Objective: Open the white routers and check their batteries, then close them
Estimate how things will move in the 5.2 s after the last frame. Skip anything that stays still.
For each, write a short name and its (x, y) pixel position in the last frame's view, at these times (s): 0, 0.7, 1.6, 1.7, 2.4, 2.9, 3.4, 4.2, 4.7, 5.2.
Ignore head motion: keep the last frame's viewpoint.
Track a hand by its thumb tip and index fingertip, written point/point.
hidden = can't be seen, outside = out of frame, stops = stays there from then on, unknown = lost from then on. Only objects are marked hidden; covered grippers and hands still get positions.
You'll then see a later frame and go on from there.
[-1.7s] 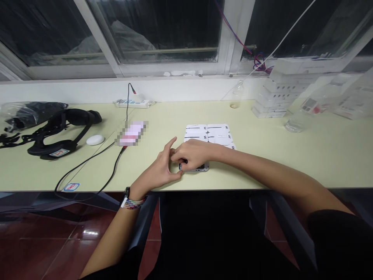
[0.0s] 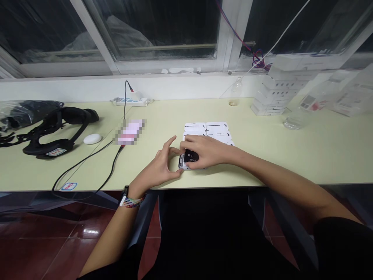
black router battery: (192, 156) (215, 159) (215, 159) (215, 159) (215, 159) (215, 158) (216, 158) (213, 157) (204, 154) (195, 154)
right hand: (188, 164)/(186, 156) (226, 163)/(220, 153) (226, 164)/(218, 153) (226, 164)/(218, 153) (226, 164)/(219, 153) (226, 163)/(219, 152) (226, 163)/(219, 152) (224, 161)/(216, 148) (205, 157)/(199, 130) (193, 162)/(181, 143)

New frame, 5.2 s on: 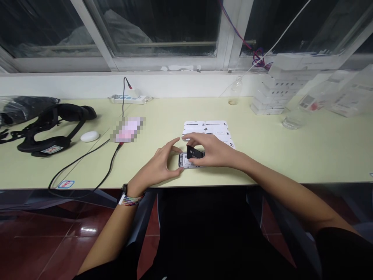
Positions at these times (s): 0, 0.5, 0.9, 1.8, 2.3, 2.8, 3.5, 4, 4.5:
black router battery: (195, 152) (193, 160) (192, 160) (195, 159) (195, 159) hidden hidden hidden hidden
white router back cover: (222, 137) (222, 137) (222, 137) (221, 133) (215, 132) (191, 161) (193, 160) stops
left hand: (183, 168)/(181, 138) (182, 169)/(181, 138) (183, 169)/(181, 138) (184, 168)/(192, 157) (184, 168)/(187, 143) (179, 169)/(187, 146) (184, 168)/(188, 155) stops
right hand: (192, 160)/(180, 142) (198, 166)/(199, 169) (192, 173)/(178, 152) (217, 135)/(223, 126) (221, 135)/(217, 131) (202, 167)/(195, 158) (202, 167)/(194, 158) (205, 164)/(196, 148) (208, 160)/(195, 148)

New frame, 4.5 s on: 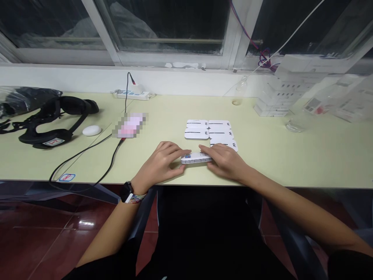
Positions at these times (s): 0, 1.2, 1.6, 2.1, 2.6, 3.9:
white pocket router: (196, 159) (193, 157) (189, 156) (191, 139) (197, 116) (197, 123)
white pocket router: (196, 134) (196, 134) (196, 134) (197, 134) (197, 134) (197, 143)
white pocket router: (197, 124) (197, 124) (197, 124) (197, 124) (197, 124) (199, 133)
left hand: (184, 162)/(193, 153) (185, 158)/(192, 145) (172, 149)/(182, 139) (168, 150)/(179, 141) (189, 143)/(194, 129) (196, 150)/(202, 140)
right hand: (210, 159)/(198, 147) (204, 159)/(195, 150) (198, 164)/(192, 153) (195, 149)/(189, 140) (200, 119)/(197, 116) (202, 125)/(198, 124)

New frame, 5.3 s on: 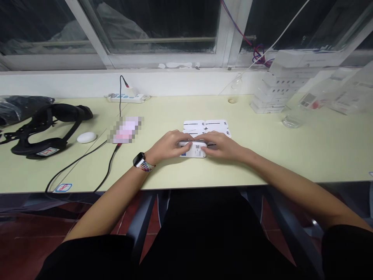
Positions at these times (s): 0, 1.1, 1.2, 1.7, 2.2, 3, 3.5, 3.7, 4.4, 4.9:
white router back cover: (194, 150) (194, 154) (195, 154) (194, 154) (196, 153) (203, 145) (219, 134) hidden hidden hidden
left hand: (192, 144)/(195, 144) (195, 162)/(202, 140) (195, 162)/(203, 140) (195, 163)/(204, 140) (196, 162)/(204, 139) (195, 160)/(202, 134) (192, 159)/(198, 135) (185, 162)/(190, 134) (183, 160)/(182, 130) (180, 158)/(182, 132)
right hand: (203, 148)/(194, 142) (209, 157)/(205, 161) (209, 157)/(207, 161) (208, 152)/(207, 159) (204, 161)/(200, 154) (214, 136)/(218, 143) (224, 136)/(217, 127) (208, 144)/(204, 146) (185, 154)/(187, 153) (181, 157)/(185, 151)

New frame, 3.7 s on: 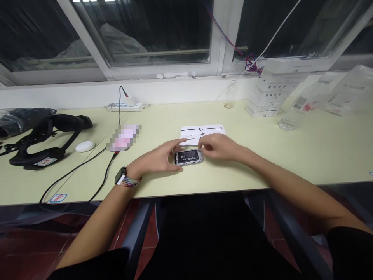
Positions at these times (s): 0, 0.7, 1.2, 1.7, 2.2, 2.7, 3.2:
black router battery: (188, 156) (184, 158) (185, 157) (191, 149) (206, 151) (209, 153) (209, 154)
left hand: (183, 167)/(188, 139) (181, 165)/(179, 135) (178, 164)/(179, 137) stops
right hand: (206, 149)/(202, 151) (183, 159)/(184, 158) (178, 163)/(182, 156) (182, 155)/(186, 150) (215, 156)/(208, 144) (218, 158)/(211, 147) (218, 159)/(211, 148)

